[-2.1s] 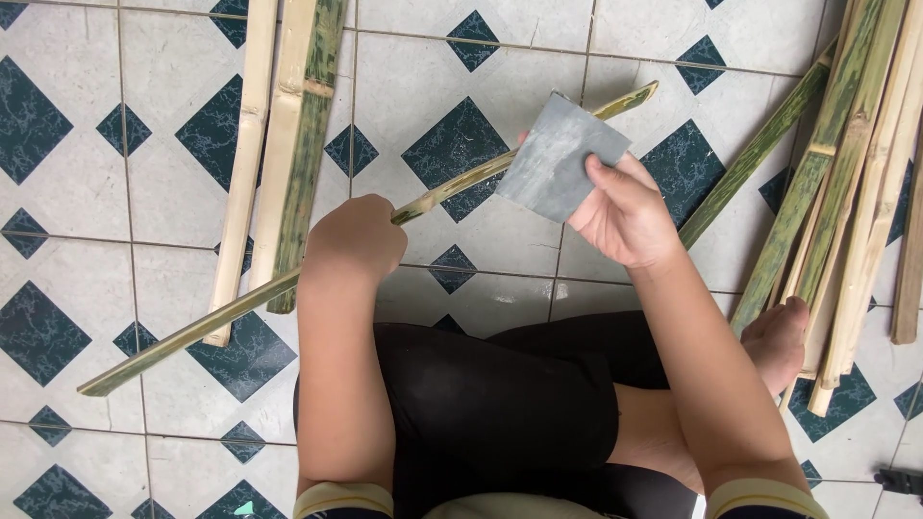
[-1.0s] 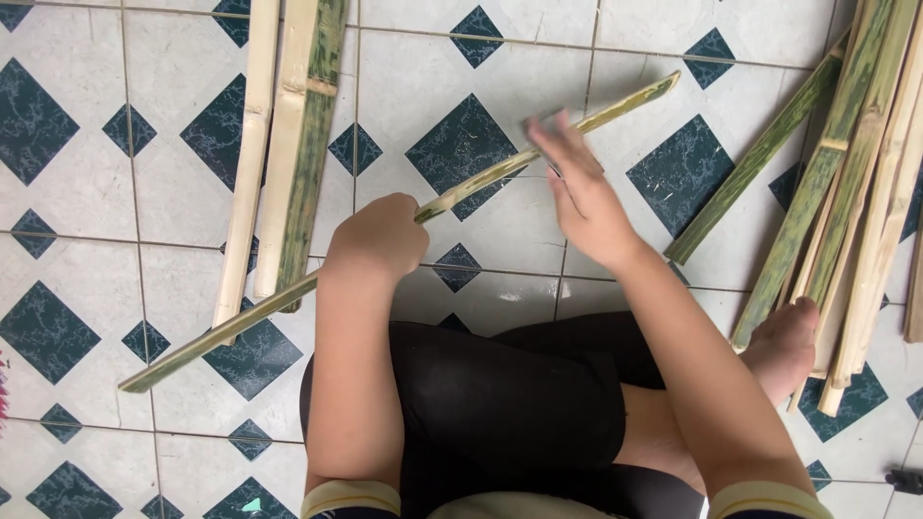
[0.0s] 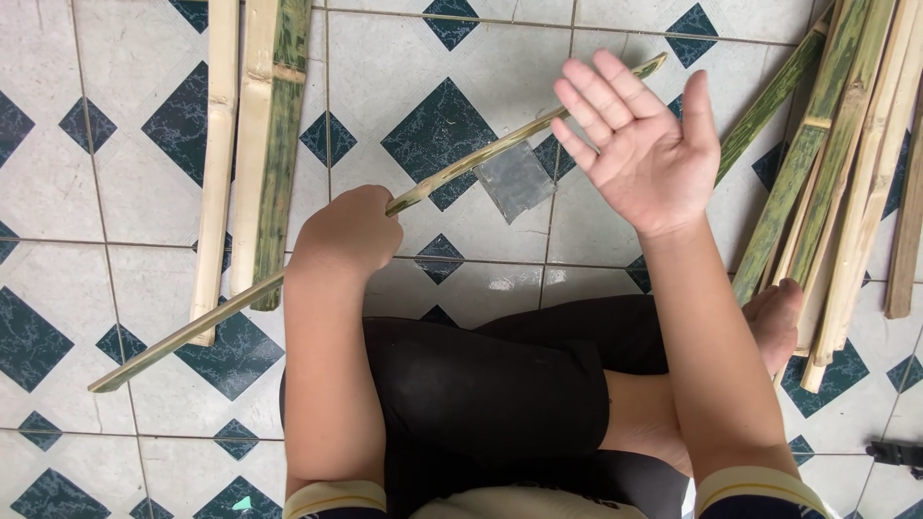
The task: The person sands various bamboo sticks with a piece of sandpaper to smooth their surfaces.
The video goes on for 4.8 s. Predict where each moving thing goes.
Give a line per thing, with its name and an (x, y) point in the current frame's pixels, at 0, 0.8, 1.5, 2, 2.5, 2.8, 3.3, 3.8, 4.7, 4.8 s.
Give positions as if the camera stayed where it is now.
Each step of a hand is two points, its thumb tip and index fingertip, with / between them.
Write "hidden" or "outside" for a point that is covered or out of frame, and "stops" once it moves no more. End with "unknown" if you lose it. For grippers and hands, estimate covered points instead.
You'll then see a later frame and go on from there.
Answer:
split bamboo strip: (389, 209) (389, 207) (413, 199) (434, 216) (411, 166) (392, 144) (389, 135) (394, 137) (407, 137) (408, 137)
left hand: (366, 237)/(381, 240) (376, 226)/(383, 209) (400, 220)/(410, 207) (439, 241)/(433, 209) (400, 189)/(403, 163) (383, 168)/(380, 136) (379, 161)/(381, 128) (380, 165)/(389, 129) (390, 167)/(402, 130) (392, 166)/(403, 135)
right hand: (701, 76)/(597, 60) (560, 160)/(539, 119) (802, 119)/(658, 59) (856, 143)/(705, 63) (804, 81)/(707, 35) (761, 89)/(643, 40) (763, 75)/(629, 37) (770, 74)/(633, 35) (493, 225)/(509, 162) (497, 219)/(514, 172)

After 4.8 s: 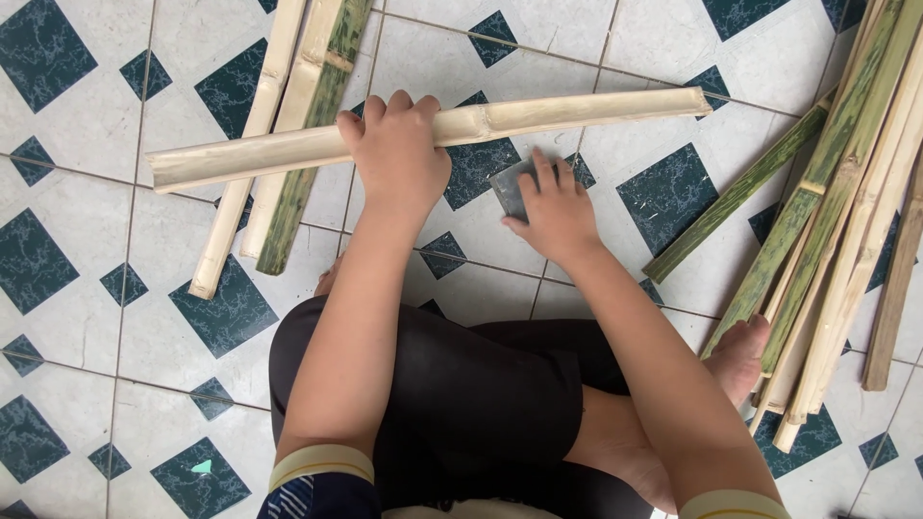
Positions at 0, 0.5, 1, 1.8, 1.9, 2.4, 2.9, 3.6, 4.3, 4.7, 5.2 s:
split bamboo strip: (436, 128) (440, 128) (486, 147) (451, 147) (445, 144) (432, 132) (415, 123) (446, 130) (457, 130) (452, 131) (461, 133)
gray sandpaper square: (518, 192) (521, 205) (582, 150) (545, 167) (619, 151) (575, 150) (569, 158) (573, 147) (607, 138) (588, 141) (578, 151)
left hand: (416, 151)/(431, 126) (418, 154)/(433, 128) (470, 165)/(477, 145) (452, 129)/(471, 129) (431, 122)/(458, 128) (415, 121)/(449, 114) (386, 134)/(418, 108) (411, 145)/(435, 125) (420, 143)/(450, 122) (431, 133)/(458, 112) (441, 117)/(466, 113)
right hand: (502, 223)/(526, 183) (521, 222)/(526, 145) (582, 144)/(577, 129) (507, 176)/(546, 126) (592, 156)/(615, 122) (554, 161)/(580, 116) (555, 162)/(545, 123) (534, 184)/(578, 106) (601, 131)/(610, 89) (585, 141)/(574, 105) (582, 156)/(559, 111)

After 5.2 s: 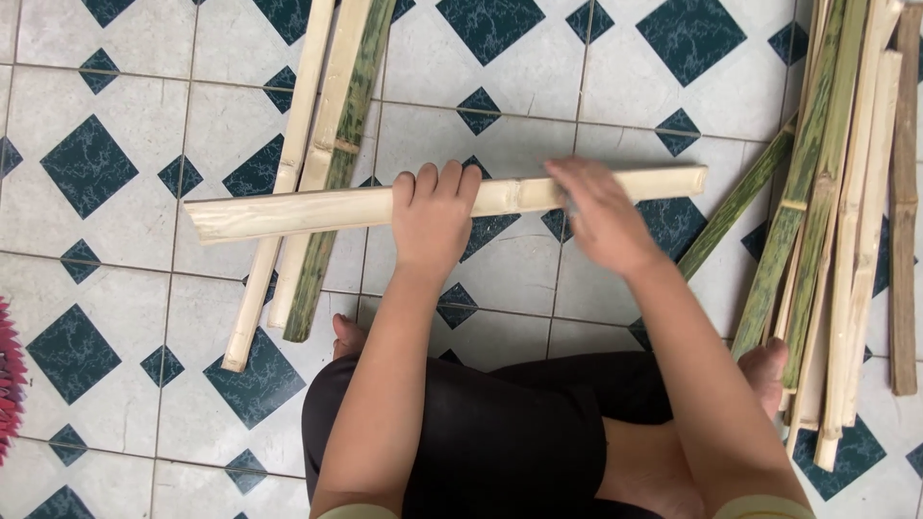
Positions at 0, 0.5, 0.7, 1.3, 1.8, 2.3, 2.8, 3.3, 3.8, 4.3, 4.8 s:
split bamboo strip: (461, 199) (461, 195) (462, 195) (461, 192) (462, 193) (459, 192) (460, 193) (455, 192) (455, 194) (442, 192) (454, 198)
gray sandpaper square: (568, 199) (593, 180) (562, 197) (595, 172) (619, 168) (604, 180) (584, 186) (581, 180) (549, 186) (616, 163) (555, 179)
left hand: (443, 187)/(464, 182) (439, 195)/(454, 174) (442, 199)/(456, 176) (442, 207)/(450, 175) (441, 207)/(451, 173) (438, 207)/(447, 175) (441, 202)/(450, 173) (441, 191)/(451, 168) (438, 195)/(448, 174) (428, 184)/(441, 169) (440, 191)/(457, 181)
right hand: (572, 204)/(546, 169) (595, 193)/(585, 153) (571, 211)/(546, 165) (533, 217)/(532, 175) (592, 198)/(585, 154) (621, 204)/(592, 163) (586, 191)/(568, 159) (590, 190)/(576, 153) (559, 205)/(536, 164) (620, 177)/(617, 138) (563, 208)/(546, 166)

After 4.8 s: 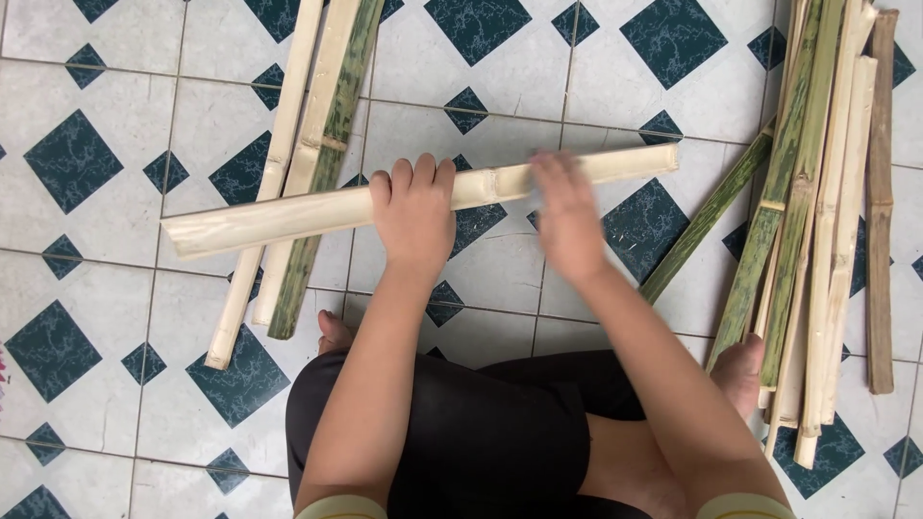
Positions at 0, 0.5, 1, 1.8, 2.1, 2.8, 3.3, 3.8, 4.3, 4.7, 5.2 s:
split bamboo strip: (440, 192) (437, 202) (415, 219) (408, 216) (410, 214) (416, 214) (422, 222) (432, 220) (410, 211) (413, 210) (436, 217)
gray sandpaper square: (541, 176) (534, 187) (541, 190) (593, 164) (596, 167) (595, 188) (502, 203) (504, 208) (575, 175) (584, 179) (523, 203)
left hand: (426, 185)/(442, 174) (417, 223)/(437, 194) (389, 234)/(411, 223) (388, 230)/(396, 229) (388, 229)/(397, 225) (394, 226)/(406, 221) (402, 232)/(412, 235) (413, 227)/(422, 231) (386, 223)/(397, 225) (392, 222)/(399, 229) (418, 223)/(421, 233)
right hand: (548, 205)/(531, 162) (550, 194)/(526, 166) (554, 197)/(536, 166) (573, 192)/(565, 154) (582, 198)/(578, 156) (605, 197)/(582, 181) (518, 224)/(498, 206) (533, 226)/(491, 196) (595, 193)/(571, 155) (596, 194)/(576, 155) (540, 220)/(508, 183)

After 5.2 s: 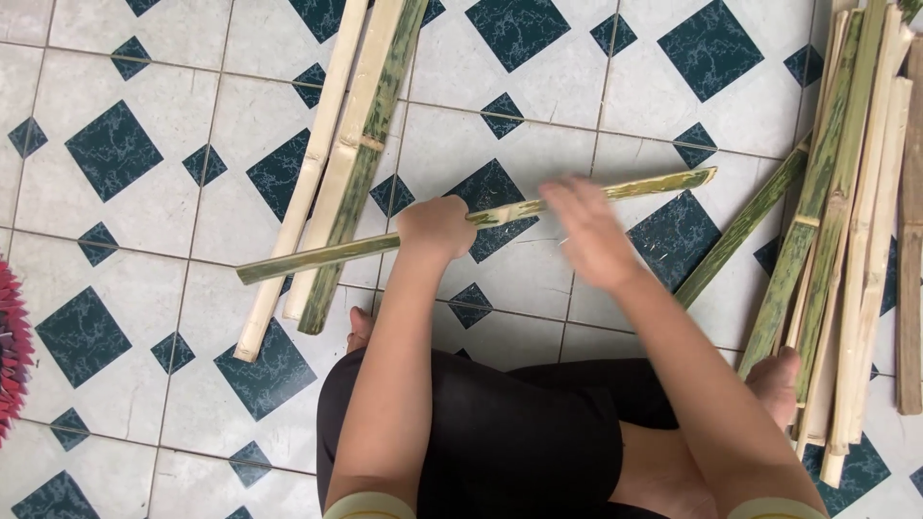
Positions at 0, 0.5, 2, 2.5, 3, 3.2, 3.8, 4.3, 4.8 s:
split bamboo strip: (470, 222) (483, 230) (502, 216) (501, 206) (489, 203) (488, 205) (477, 207) (461, 190) (478, 193)
gray sandpaper square: (558, 212) (548, 214) (608, 183) (612, 185) (616, 187) (544, 202) (643, 185) (615, 195) (571, 191)
left hand: (453, 227)/(454, 238) (468, 243)/(469, 239) (480, 226)/(496, 207) (483, 211)/(502, 196) (466, 214)/(487, 193) (467, 217)/(482, 200) (461, 215)/(461, 230) (444, 193)/(455, 181) (454, 193)/(477, 177)
right hand: (574, 229)/(544, 191) (559, 225)/(533, 193) (593, 196)/(605, 162) (554, 222)/(574, 177) (606, 194)/(607, 162) (541, 225)/(533, 190) (634, 188)/(638, 161) (598, 199)/(618, 182) (544, 219)/(544, 179)

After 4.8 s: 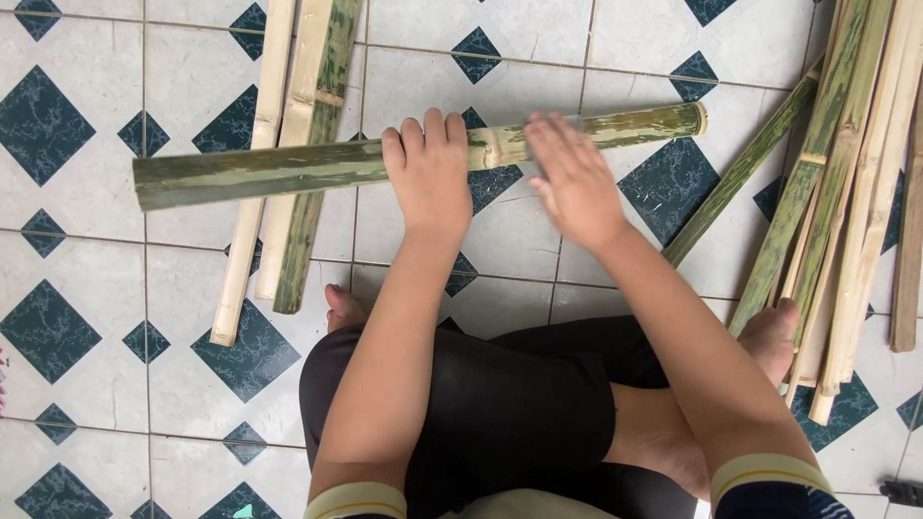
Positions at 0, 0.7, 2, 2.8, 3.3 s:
split bamboo strip: (450, 151) (462, 155) (433, 162) (444, 175) (471, 196)
gray sandpaper square: (555, 141) (570, 141) (540, 146) (554, 153) (516, 174)
left hand: (423, 153)/(447, 133) (434, 173)/(457, 162) (409, 177)/(427, 183) (417, 184)/(431, 194) (476, 208)/(471, 212)
right hand: (527, 176)/(526, 129) (558, 153)/(561, 106) (529, 181)/(520, 135) (533, 170)/(536, 129) (510, 193)/(500, 154)

